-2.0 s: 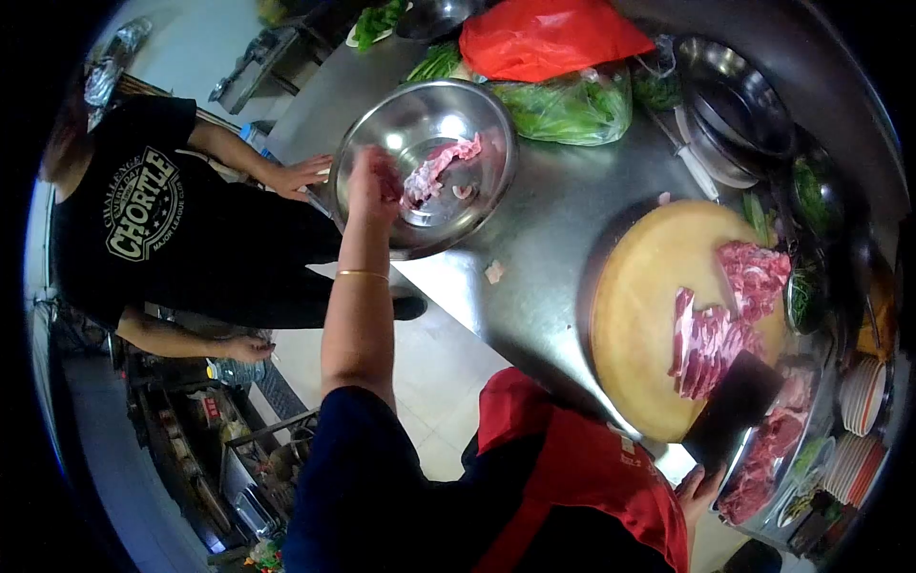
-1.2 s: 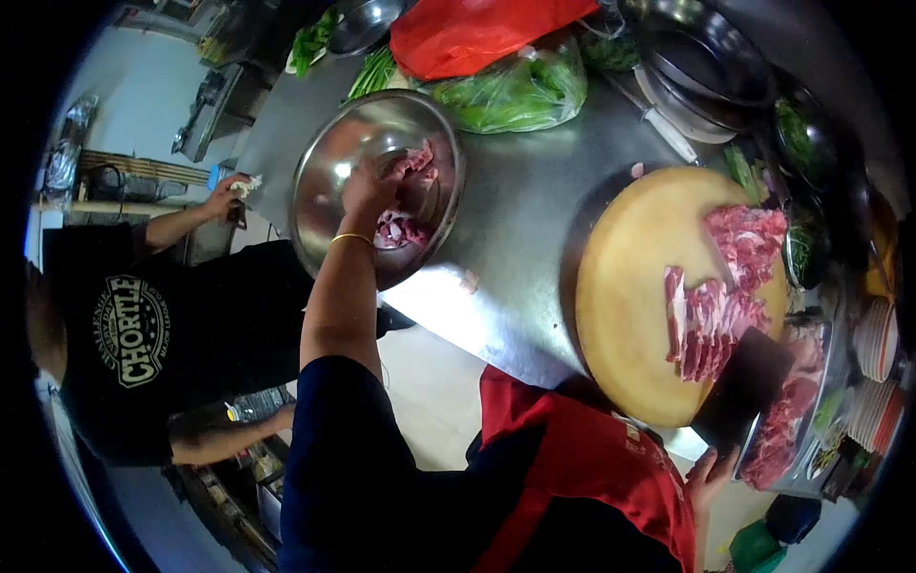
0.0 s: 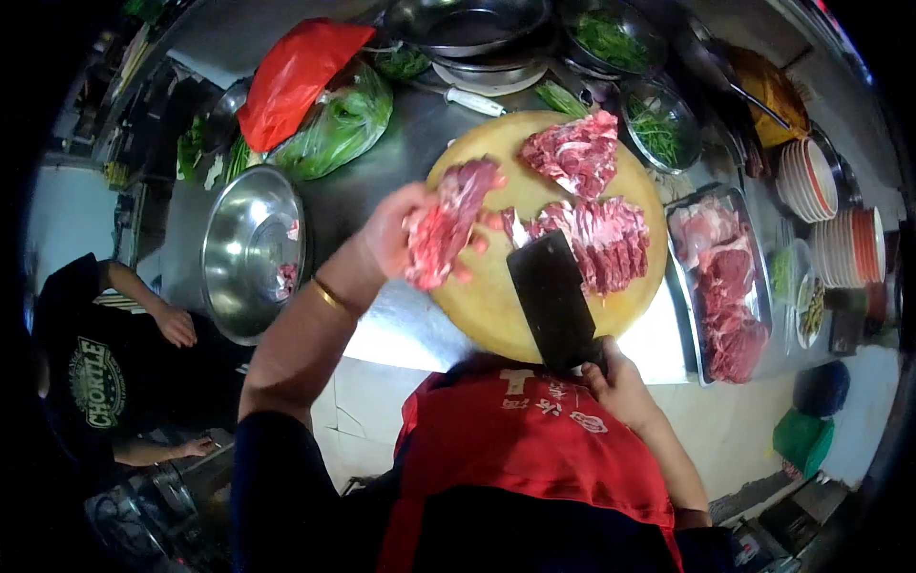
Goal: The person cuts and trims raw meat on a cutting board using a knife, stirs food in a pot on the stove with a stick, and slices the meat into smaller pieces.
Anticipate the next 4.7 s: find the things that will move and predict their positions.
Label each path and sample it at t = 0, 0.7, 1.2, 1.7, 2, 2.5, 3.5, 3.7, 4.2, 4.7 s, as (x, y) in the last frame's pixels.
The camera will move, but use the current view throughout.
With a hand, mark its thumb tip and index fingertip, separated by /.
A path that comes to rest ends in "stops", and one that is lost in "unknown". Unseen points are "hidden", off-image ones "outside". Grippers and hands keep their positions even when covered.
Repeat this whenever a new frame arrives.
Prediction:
dark steel cleaver: (552, 301) (552, 301) (499, 183) (546, 279) (552, 286) (519, 284) (548, 290) (567, 268) (503, 292) (454, 247)
raw meat piece: (437, 241) (461, 210) (430, 251) (442, 279) (477, 296) (483, 272) (483, 288) (490, 289) (479, 297) (474, 294)
fat-edged raw meat piece: (469, 186) (498, 186) (468, 219) (484, 204) stops
curved raw meat strip: hidden hidden hidden hidden hidden hidden (482, 245) (500, 240) stops
left hand: (435, 187)/(496, 192) (465, 217)/(444, 189) (431, 265)/(429, 263) (445, 287)/(435, 265) (462, 292)/(455, 265) (474, 300)/(479, 285) (476, 294)/(483, 280) (478, 296)/(484, 279) (484, 297)/(479, 288) (477, 302)/(470, 286)
right hand: (588, 370)/(594, 347) (593, 376)/(591, 341) (554, 310)/(561, 260) (583, 346)/(592, 322) (590, 360)/(599, 340) (570, 356)/(574, 329) (596, 351)/(603, 325) (594, 342)/(604, 323) (563, 363)/(561, 333) (517, 311)/(515, 287)

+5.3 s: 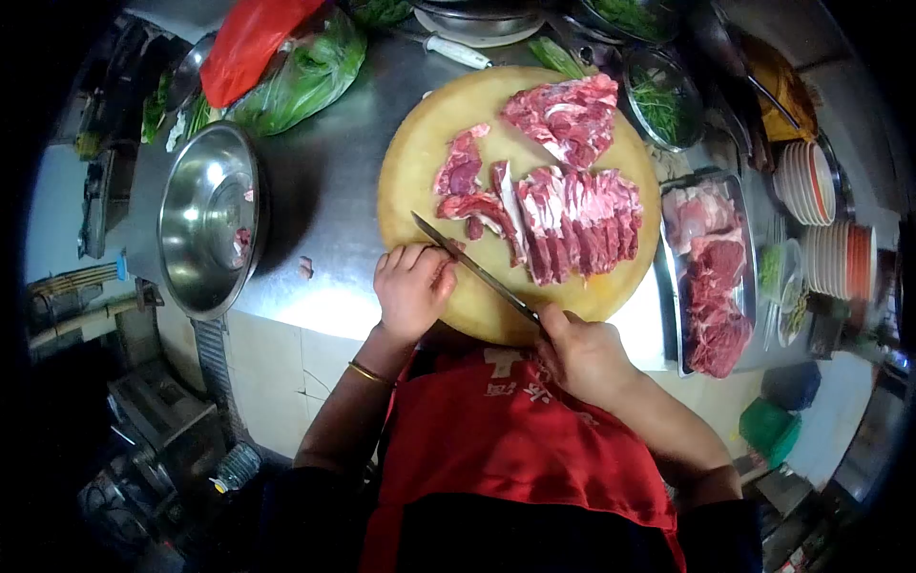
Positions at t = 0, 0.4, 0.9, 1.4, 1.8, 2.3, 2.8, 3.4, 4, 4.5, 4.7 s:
dark steel cleaver: (477, 268) (413, 215) (460, 278) (474, 257) (489, 276) (427, 249) (553, 297) (514, 248) (491, 254) (411, 181) (491, 241)
raw meat piece: (445, 259) (444, 272) (433, 274) (428, 275) (437, 264) (428, 276) (435, 268) hidden hidden hidden hidden
curved raw meat strip: (477, 208) (477, 208) (477, 208) (477, 208) (477, 208) (477, 208) (472, 208) (435, 162) (449, 250) (433, 261) (437, 252)
left hand: (449, 267)/(443, 259) (447, 270)/(444, 261) (435, 279)/(433, 269) (433, 278)/(428, 264) (447, 280)/(441, 266) (434, 271)/(431, 265) (440, 215)/(432, 204) (410, 171)/(415, 152) (448, 255)/(447, 244) (437, 264)/(439, 247) (431, 266)/(430, 250)
right hand: (546, 342)/(548, 321) (483, 282)/(485, 256) (534, 350)/(535, 323) (538, 321)/(537, 291) (552, 353)/(552, 323) (488, 320)/(484, 287) (596, 384)/(601, 357) (558, 322)/(566, 293) (541, 345)/(549, 311) (466, 259)/(474, 230) (532, 317)/(537, 280)

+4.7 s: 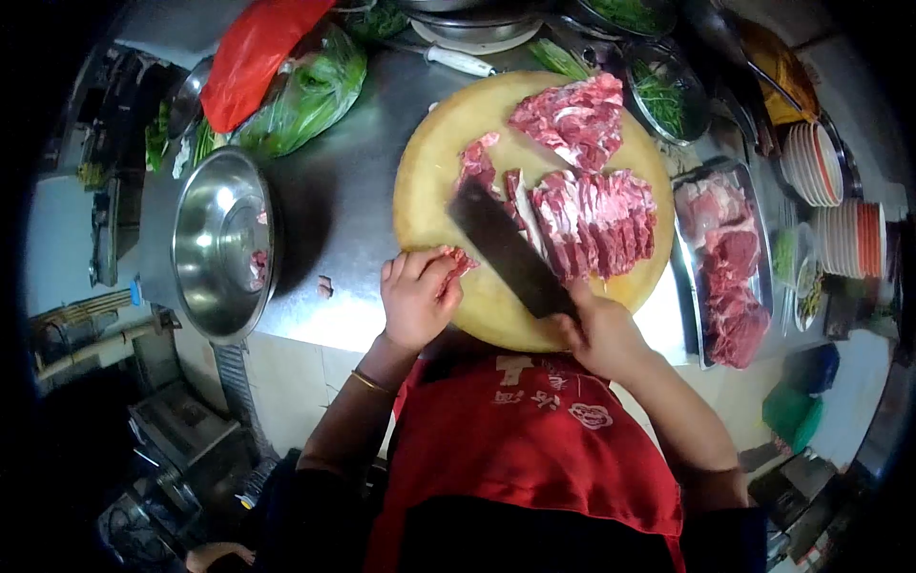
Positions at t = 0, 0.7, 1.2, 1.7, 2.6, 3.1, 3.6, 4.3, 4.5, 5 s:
dark steel cleaver: (510, 251) (407, 222) (471, 289) (506, 270) (442, 236) (508, 324) (533, 272) (413, 250) (484, 289) (555, 283)
fat-edged raw meat piece: (477, 162) (477, 162) (477, 162) (477, 162) (477, 162) (477, 167) (438, 245) (432, 272) (402, 290) (477, 301)
curved raw meat strip: (457, 265) (442, 282) (435, 287) (438, 289) (462, 287) hidden hidden hidden hidden hidden
left hand: (451, 279)/(450, 264) (447, 280)/(445, 267) (443, 290)/(436, 277) (448, 295)/(440, 283) (461, 292)/(459, 280) (471, 196)/(459, 175) (424, 287)/(417, 277) (444, 306)/(444, 297) (390, 316)/(395, 296) (465, 315)/(452, 282)
right hand: (555, 323)/(558, 287) (471, 285)/(476, 262) (542, 360)/(547, 337) (559, 336)/(565, 310) (495, 303)/(501, 275) (577, 384)/(581, 352) (577, 355)/(589, 329) (488, 314)/(493, 291) (551, 346)/(554, 322) (598, 362)/(606, 337)

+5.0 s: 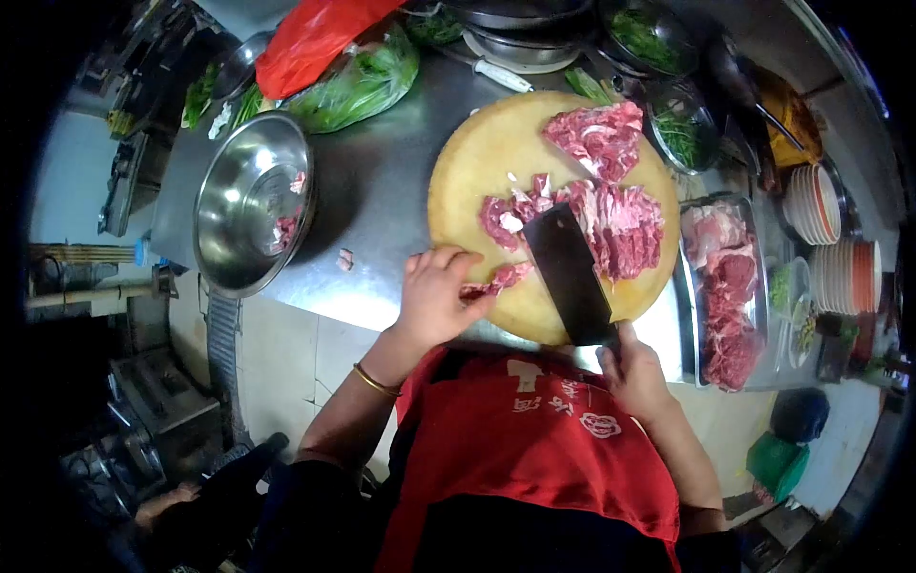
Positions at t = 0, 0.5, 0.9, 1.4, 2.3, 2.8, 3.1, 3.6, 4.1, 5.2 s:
dark steel cleaver: (570, 275) (548, 283) (529, 285) (506, 257) (477, 241) (540, 310) (519, 306) (567, 304) (567, 294) (544, 269)
fat-edged raw meat piece: (497, 282) (498, 258) (489, 268) (454, 281) (480, 282) (481, 278) (475, 282) (518, 275) hidden hidden
small dark red meat chunk: (495, 218) (495, 218) (495, 218) (495, 218) (495, 218) (495, 218) (495, 218) (495, 218) (484, 241) (467, 259)
left hand: (484, 292)/(476, 259) (492, 263)/(488, 255) (484, 272)/(484, 266) (459, 287)/(463, 276) (478, 282)/(480, 274) (483, 289)/(475, 279) (475, 287)/(474, 278) (461, 258)/(462, 238) (479, 244)/(473, 237) (464, 259)/(454, 239)
right hand: (604, 353)/(613, 330) (597, 362)/(603, 327) (591, 354)/(593, 326) (565, 323)/(570, 301) (526, 305)/(532, 273) (582, 389)/(593, 361) (565, 381)/(574, 355) (594, 384)/(606, 364) (594, 372)/(605, 350) (577, 332)/(584, 299)

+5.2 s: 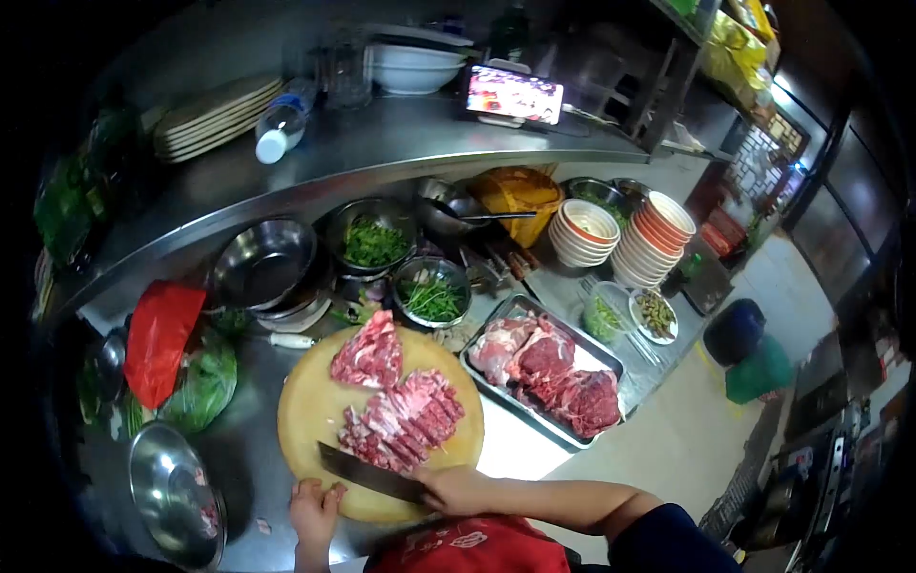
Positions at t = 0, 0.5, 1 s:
dark steel cleaver: (372, 474) (401, 471) (381, 487)
small dark red meat chunk: (335, 490) (342, 458) (353, 492)
left hand: (330, 491)/(315, 482) (343, 471)/(340, 474) (364, 515)/(356, 499)
right hand: (424, 498)/(412, 476) (461, 506)/(461, 487) (459, 514)/(441, 496)

